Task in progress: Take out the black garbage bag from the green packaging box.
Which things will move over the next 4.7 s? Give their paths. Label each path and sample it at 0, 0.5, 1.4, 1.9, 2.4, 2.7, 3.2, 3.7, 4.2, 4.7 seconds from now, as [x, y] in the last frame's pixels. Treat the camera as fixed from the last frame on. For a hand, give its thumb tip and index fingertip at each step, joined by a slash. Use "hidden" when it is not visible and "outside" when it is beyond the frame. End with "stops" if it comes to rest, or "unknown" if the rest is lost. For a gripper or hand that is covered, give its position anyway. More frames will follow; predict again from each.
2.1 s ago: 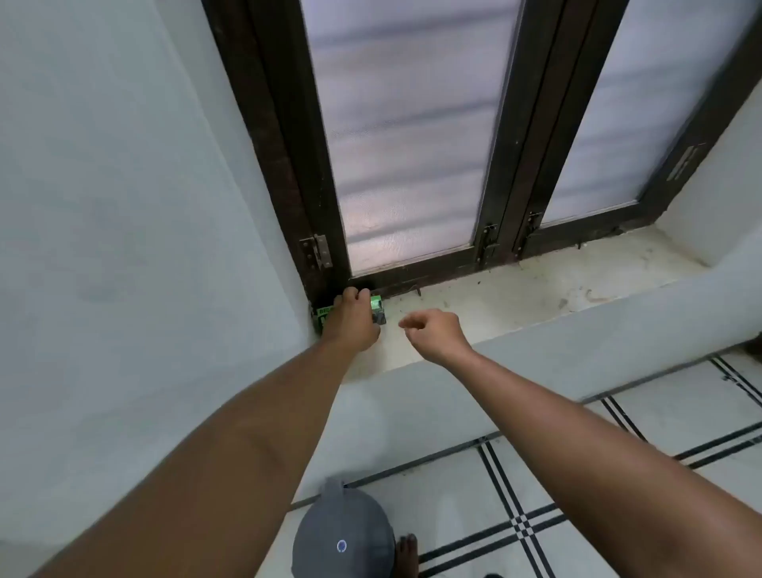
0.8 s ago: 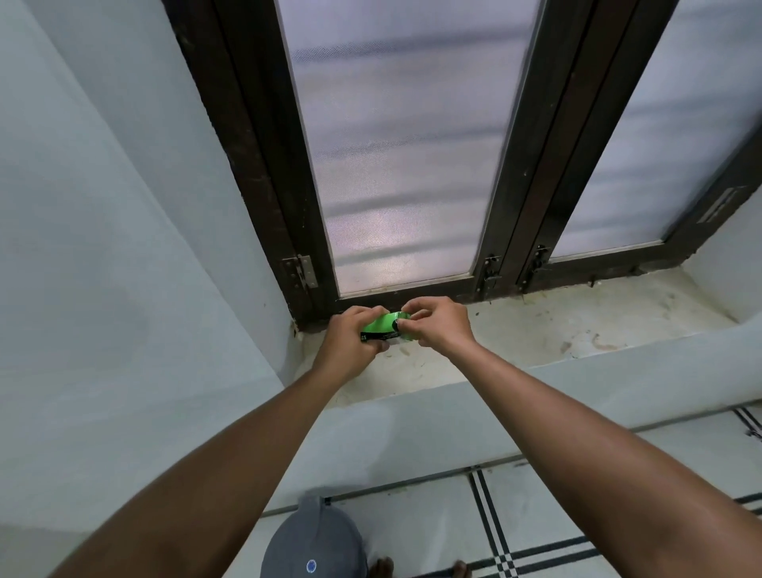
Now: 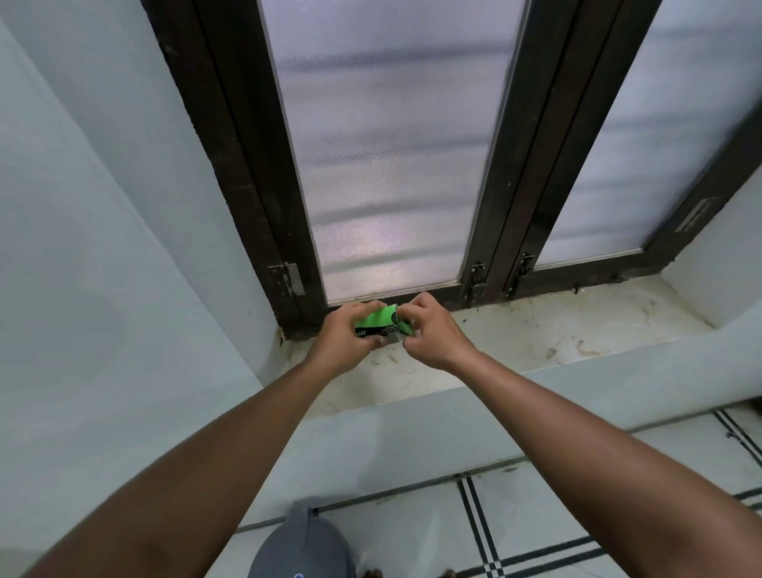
green and black packaging box: [376, 322] [385, 316] [394, 309] [333, 352] stops
roll of black garbage bags: hidden hidden [425, 326] [408, 314] [403, 328] [404, 330] [426, 341] [429, 355] [405, 351] [408, 352]
left hand: [389, 340]/[382, 302] [391, 335]/[390, 297] [391, 316]/[401, 283] [396, 310]/[392, 317] [399, 316]/[414, 330] [397, 333]/[413, 337] [403, 331]/[413, 335] [428, 347]/[436, 354] [412, 343]/[422, 350] [406, 334]/[428, 346]
right hand: [408, 337]/[394, 324] [406, 315]/[419, 322] [424, 330]/[418, 320] [429, 341]/[421, 322] [411, 339]/[414, 331] [429, 338]/[417, 331] [456, 346]/[436, 328] [436, 332]/[437, 334] [457, 346]/[438, 329] [429, 340]/[440, 326]

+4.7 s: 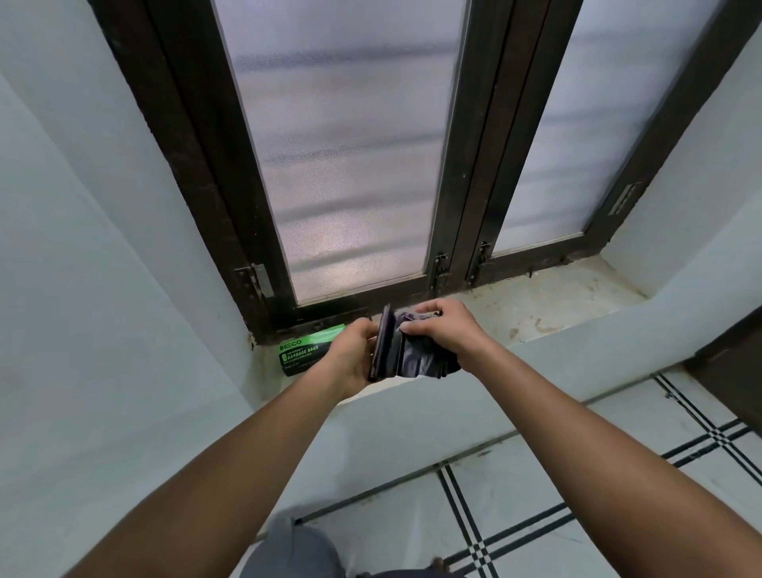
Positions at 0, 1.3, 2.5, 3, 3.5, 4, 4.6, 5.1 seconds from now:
roll of black garbage bags: [382, 342] [384, 337] [385, 334] [380, 336] [385, 342] [377, 336] [366, 308] [368, 323]
single black garbage bag: [426, 352] [438, 350] [439, 347] [437, 349] [434, 350] [425, 356] [405, 338] [421, 324]
left hand: [380, 325]/[401, 335] [401, 318]/[405, 325] [391, 315]/[403, 321] [398, 318]/[401, 322] [400, 328]/[408, 320] [387, 317]/[396, 310] [364, 304]/[372, 306] [364, 303]/[362, 306]
right hand: [402, 328]/[411, 315] [407, 323]/[419, 318] [413, 322]/[428, 319] [412, 316]/[421, 302] [415, 314]/[415, 313] [398, 316]/[403, 325] [425, 327]/[417, 318] [428, 336]/[435, 313]

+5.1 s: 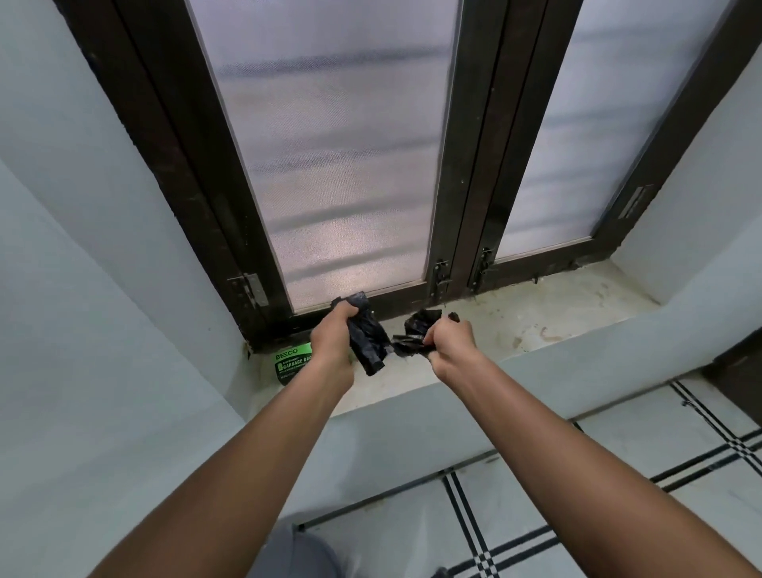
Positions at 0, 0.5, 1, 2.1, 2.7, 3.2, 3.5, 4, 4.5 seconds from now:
green and black packaging box: [296, 362] [296, 362] [296, 362] [296, 362] [347, 345] [338, 356] [340, 360] stops
roll of black garbage bags: [363, 333] [359, 345] [396, 339] [374, 333] [390, 326] [361, 308] [374, 307] [341, 338] hidden
single black garbage bag: [419, 333] [413, 334] [416, 353] stops
left hand: [358, 313]/[357, 315] [342, 344]/[343, 335] [376, 331]/[374, 334] [352, 339]/[357, 325] [350, 350]/[349, 329] [320, 317]/[329, 317] [336, 334]/[327, 323] [354, 352]/[332, 311] [333, 339]/[335, 336]
right hand: [426, 346]/[434, 322] [433, 322]/[432, 311] [449, 339]/[435, 324] [395, 341]/[392, 332] [416, 336]/[398, 325] [390, 313]/[370, 305] [396, 316]/[382, 307] [361, 320]/[332, 311] [352, 319]/[350, 322]

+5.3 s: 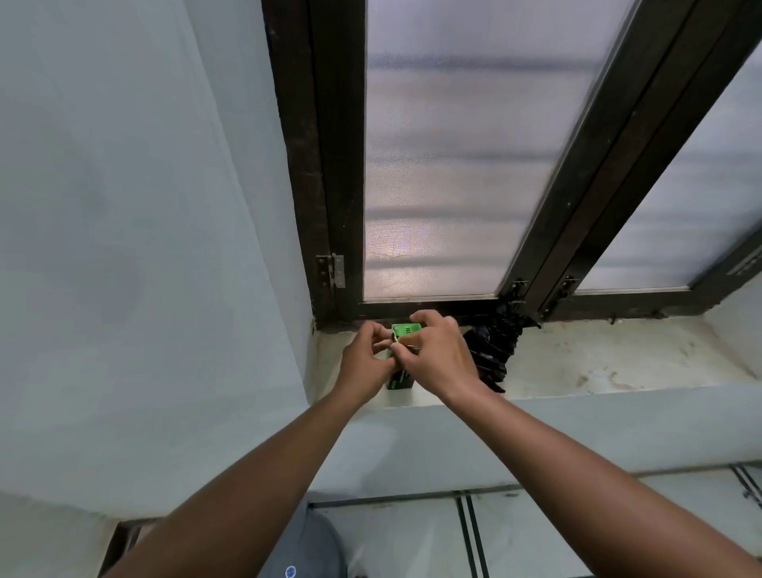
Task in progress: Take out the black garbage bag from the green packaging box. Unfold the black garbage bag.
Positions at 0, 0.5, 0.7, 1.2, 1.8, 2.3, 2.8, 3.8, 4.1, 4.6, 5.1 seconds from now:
green and black packaging box: [402, 355] [391, 342] [368, 344] [351, 350] stops
single black garbage bag: [494, 344] [494, 344] [494, 344] [482, 352] [439, 396] outside outside hidden hidden hidden hidden
left hand: [402, 357]/[390, 337] [381, 361]/[381, 333] [347, 356]/[359, 327] [390, 369]/[396, 349] [448, 369]/[438, 336] [430, 416]/[420, 426] outside outside outside outside outside
right hand: [393, 342]/[399, 341] [409, 343]/[423, 340] [426, 351]/[421, 345] [472, 396]/[459, 384] [449, 393]/[442, 383] [424, 488]/[429, 445] outside/[478, 561] outside outside outside outside

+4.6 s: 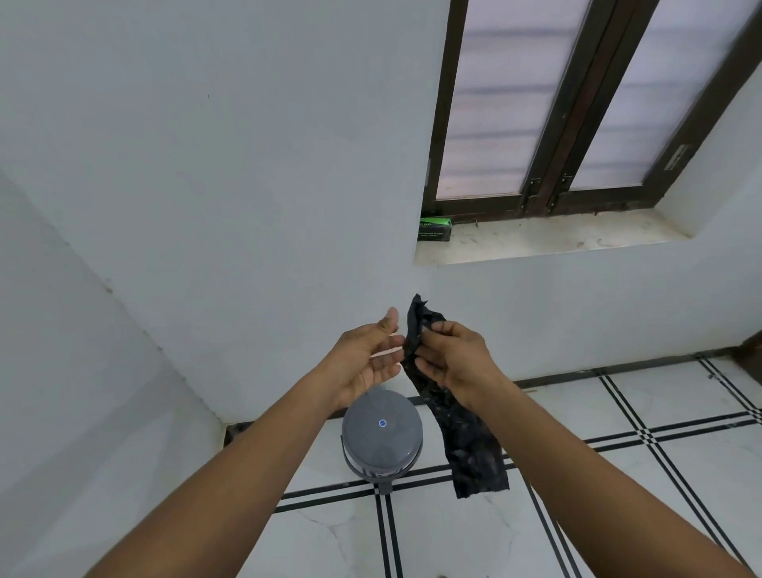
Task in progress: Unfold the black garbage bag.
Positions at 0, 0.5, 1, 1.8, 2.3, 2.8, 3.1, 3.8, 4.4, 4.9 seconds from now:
single black garbage bag: [455, 411] [437, 406] [404, 355] [426, 329] [415, 329] [424, 350] [413, 381] [422, 351] [425, 338] [406, 344]
left hand: [397, 314]/[402, 333] [405, 324]/[411, 324] [397, 300]/[409, 300] [410, 310]/[381, 300] [399, 332]/[389, 349] [405, 315]/[399, 349] [400, 340]/[400, 329] [357, 328]/[356, 317] [360, 352]/[376, 335] [341, 361]/[326, 342]
right hand: [420, 331]/[427, 330] [430, 333]/[430, 318] [390, 374]/[406, 330] [411, 333]/[400, 332] [432, 327]/[452, 348] [440, 315]/[435, 327] [427, 319]/[426, 332] [451, 341]/[445, 328] [448, 338]/[473, 321] [473, 364]/[476, 359]

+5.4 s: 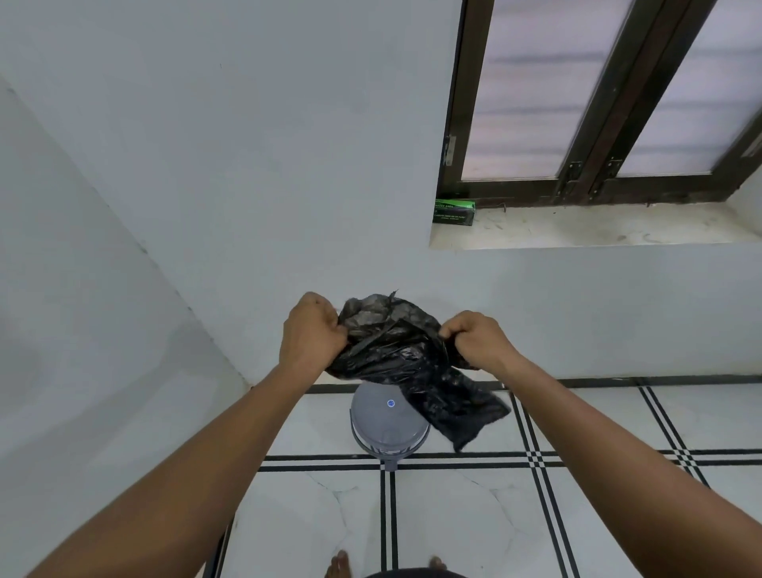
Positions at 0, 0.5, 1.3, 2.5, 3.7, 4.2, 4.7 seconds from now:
single black garbage bag: [407, 355] [401, 333] [391, 350] [380, 342] [344, 277] [327, 341] [317, 359]
left hand: [333, 332]/[329, 339] [336, 333]/[349, 314] [344, 355]/[344, 339] [320, 363]/[314, 317] [290, 349]/[281, 301] [277, 367]/[274, 328] [256, 381]/[267, 329]
right hand: [467, 342]/[439, 344] [465, 365]/[459, 340] [432, 333]/[438, 329] [435, 337]/[430, 346] [444, 341]/[421, 329] [402, 392]/[388, 380] [364, 348]/[368, 354]

